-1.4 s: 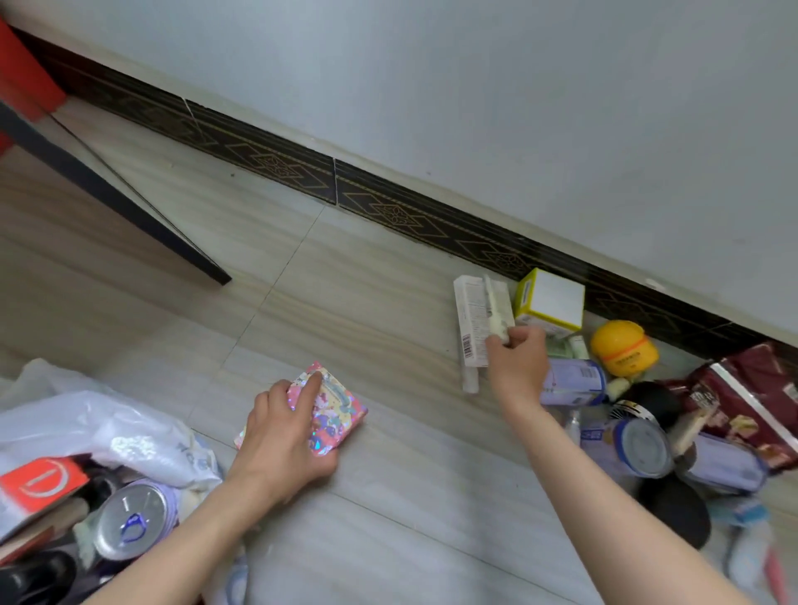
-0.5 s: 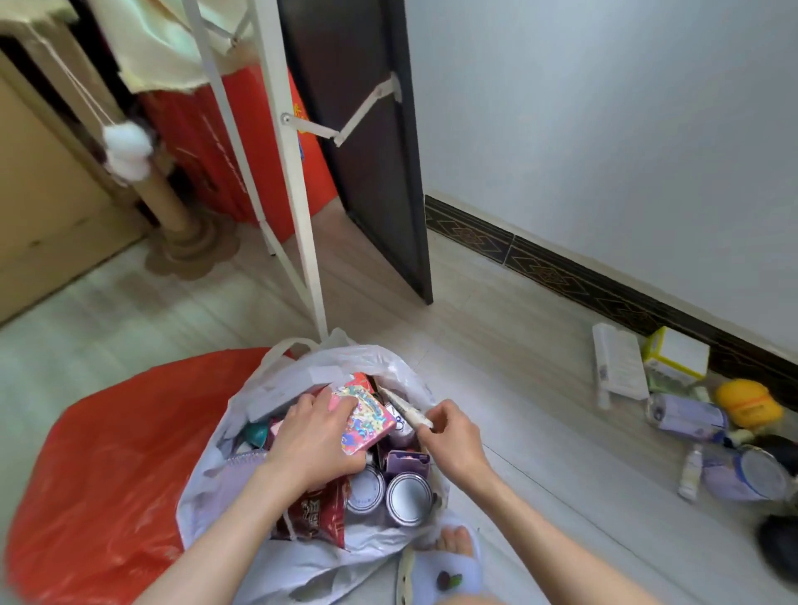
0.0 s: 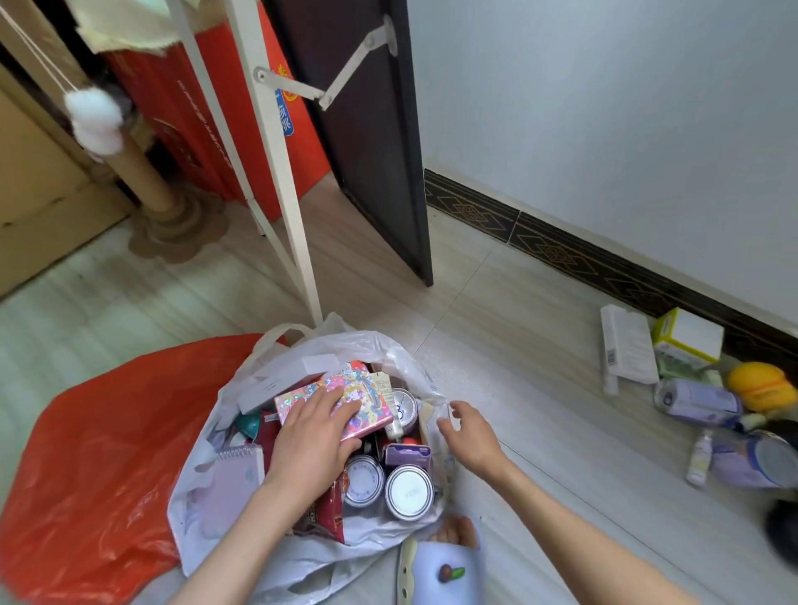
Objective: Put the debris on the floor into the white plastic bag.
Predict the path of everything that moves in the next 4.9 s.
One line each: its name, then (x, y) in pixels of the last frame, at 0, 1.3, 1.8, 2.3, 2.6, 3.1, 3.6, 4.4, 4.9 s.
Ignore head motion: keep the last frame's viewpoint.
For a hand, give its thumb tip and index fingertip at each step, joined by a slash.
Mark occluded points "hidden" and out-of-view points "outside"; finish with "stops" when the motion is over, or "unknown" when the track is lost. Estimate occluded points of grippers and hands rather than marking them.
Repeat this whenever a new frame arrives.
pink cartoon box: (342, 400) (506, 362) (511, 342) (531, 335) stops
white plastic bag: (312, 468) (454, 415) (463, 395) stops
purple drink can: (698, 402) (698, 402) (698, 402) (698, 402) (702, 403) (726, 376) (510, 321) (496, 359) (491, 360)
flat peach package: outside outside outside outside outside outside (603, 385) (555, 392) (554, 398)
left hand: (351, 467)/(351, 421) (520, 410)/(530, 380) (587, 402)/(589, 372) (665, 445)/(708, 404) (695, 414)/(728, 381) (733, 389)/(760, 363) (526, 327)/(528, 297) (504, 373)/(484, 344) (665, 445)/(665, 413)
right hand: (442, 418)/(449, 406) (618, 344)/(609, 351) (763, 430)/(752, 406) outside outside outside (655, 368)/(659, 387) (563, 399)/(559, 370) (764, 467)/(780, 450)

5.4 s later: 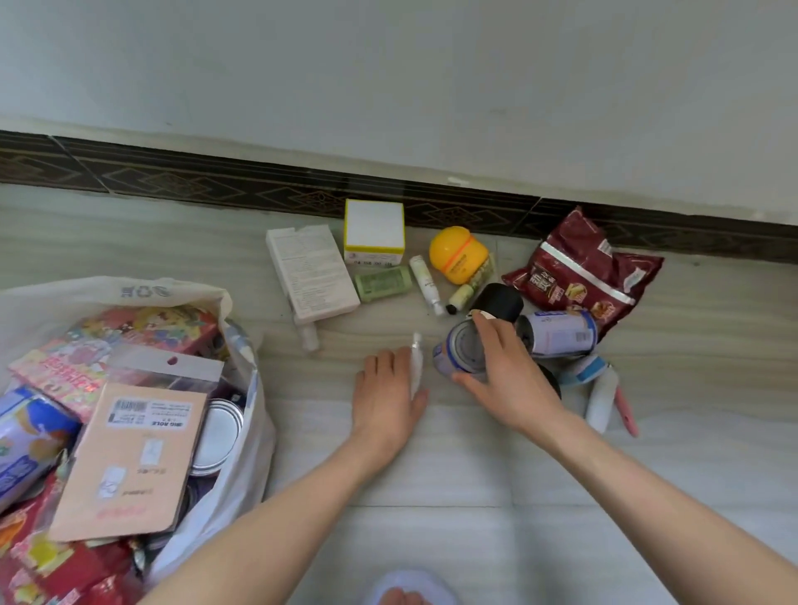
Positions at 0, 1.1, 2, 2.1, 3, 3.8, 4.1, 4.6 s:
white plastic bag: (118, 443) (118, 443) (115, 503) (97, 507) outside (85, 530) (96, 519) outside
small white spray bottle: (415, 365) outside outside outside hidden hidden hidden hidden
purple drink can: (463, 351) outside outside outside hidden hidden hidden hidden
left hand: (419, 394)/(404, 361) outside outside outside outside outside outside unknown
right hand: (450, 366)/(474, 306) outside outside outside (205, 499)/(203, 517) (207, 558)/(198, 558) (223, 568)/(208, 574) outside

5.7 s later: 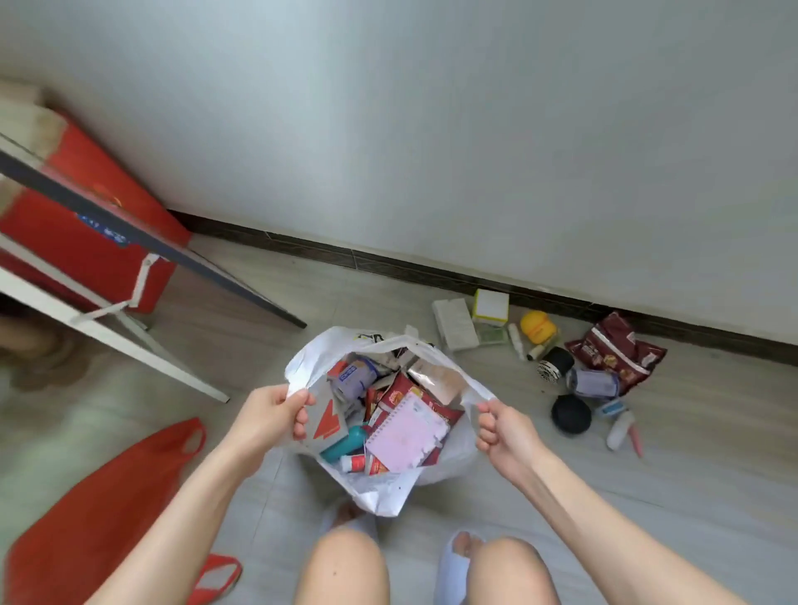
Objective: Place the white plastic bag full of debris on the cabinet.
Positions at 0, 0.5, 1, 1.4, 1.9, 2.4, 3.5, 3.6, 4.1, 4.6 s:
white plastic bag: (387, 418) outside hidden hidden hidden hidden hidden hidden hidden hidden
left hand: (303, 390)/(313, 406) outside unknown
right hand: (486, 406)/(480, 409) (450, 388)/(438, 418) unknown

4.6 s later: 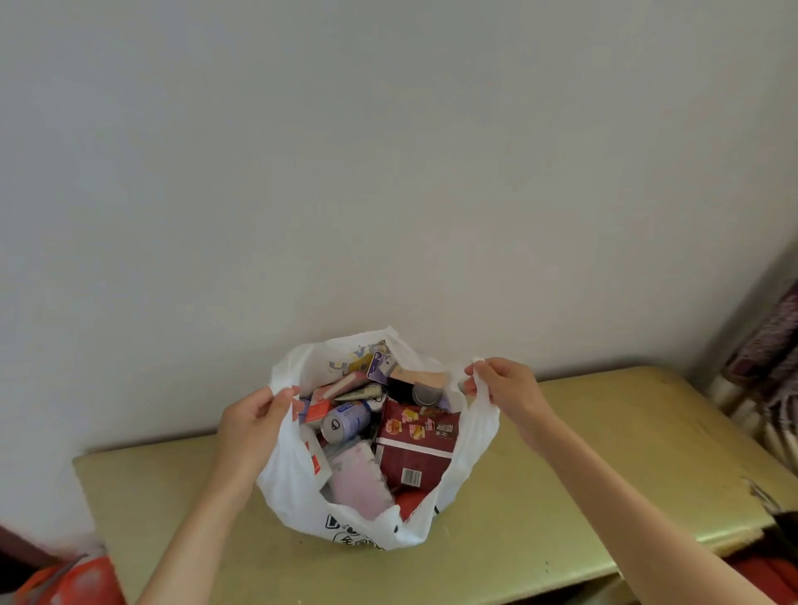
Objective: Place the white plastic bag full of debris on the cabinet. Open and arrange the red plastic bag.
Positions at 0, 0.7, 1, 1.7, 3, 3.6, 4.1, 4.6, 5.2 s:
white plastic bag: (377, 443) outside hidden hidden hidden hidden hidden hidden hidden
left hand: (292, 387)/(300, 398) outside outside unknown
right hand: (478, 364)/(466, 379) outside unknown

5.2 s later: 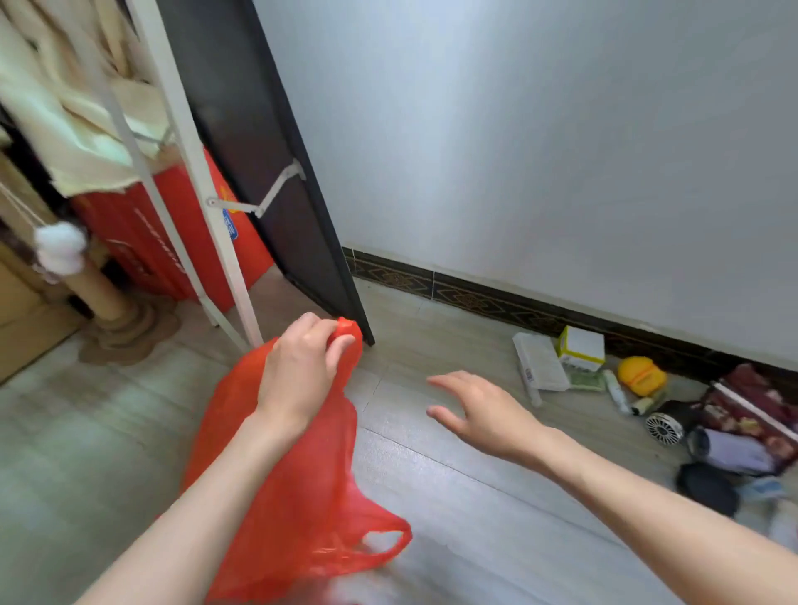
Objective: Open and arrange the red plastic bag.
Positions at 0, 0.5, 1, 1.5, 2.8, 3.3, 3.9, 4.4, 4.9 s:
red plastic bag: (293, 480) (544, 373) (497, 392) (525, 380) (478, 368) (474, 344) (473, 375) (492, 406) (415, 397)
left hand: (346, 336)/(336, 332) (522, 146)/(504, 181) (421, 102)/(430, 138) (293, 250)/(302, 266) (383, 237)/(398, 256) (357, 235)/(396, 249) (399, 216)/(411, 256) (574, 369)/(570, 254) (443, 274)/(443, 276)
right hand: (426, 403)/(426, 370) (519, 248)/(541, 180) (527, 274)/(514, 278) (550, 259)/(560, 292) (480, 323)/(504, 242) (531, 317)/(569, 223) (544, 295)/(531, 311) (545, 230)/(537, 278) (514, 305)/(518, 241)

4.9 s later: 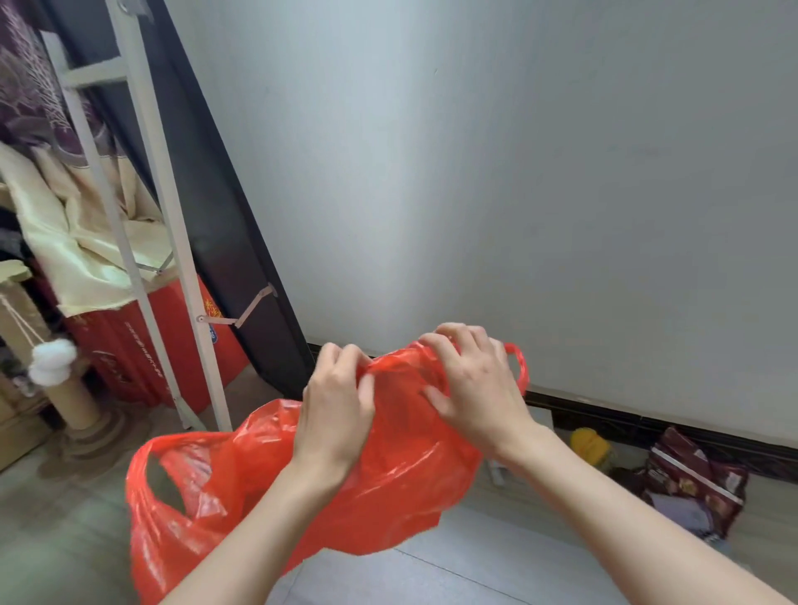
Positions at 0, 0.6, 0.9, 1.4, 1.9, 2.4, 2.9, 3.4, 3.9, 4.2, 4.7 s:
red plastic bag: (355, 468) (357, 467) (344, 452) (416, 496) (433, 497) (421, 500) (420, 501) (459, 512) (424, 495) (404, 461) (410, 483)
left hand: (368, 367)/(369, 369) (322, 359)/(318, 379) (287, 336)/(277, 340) (414, 382)/(410, 357) (336, 355)/(355, 346) (290, 378)/(312, 362) (287, 376)/(314, 363) (397, 419)/(395, 353) (379, 359)/(376, 369) (372, 345)/(375, 386) (333, 358)/(324, 367)
right hand: (423, 387)/(420, 341) (445, 378)/(431, 375) (457, 358)/(444, 349) (449, 360)/(442, 357) (468, 372)/(474, 368) (492, 372)/(481, 372) (495, 365)/(485, 365) (464, 353)/(454, 370) (451, 347)/(451, 350) (417, 387)/(425, 338) (452, 365)/(464, 376)

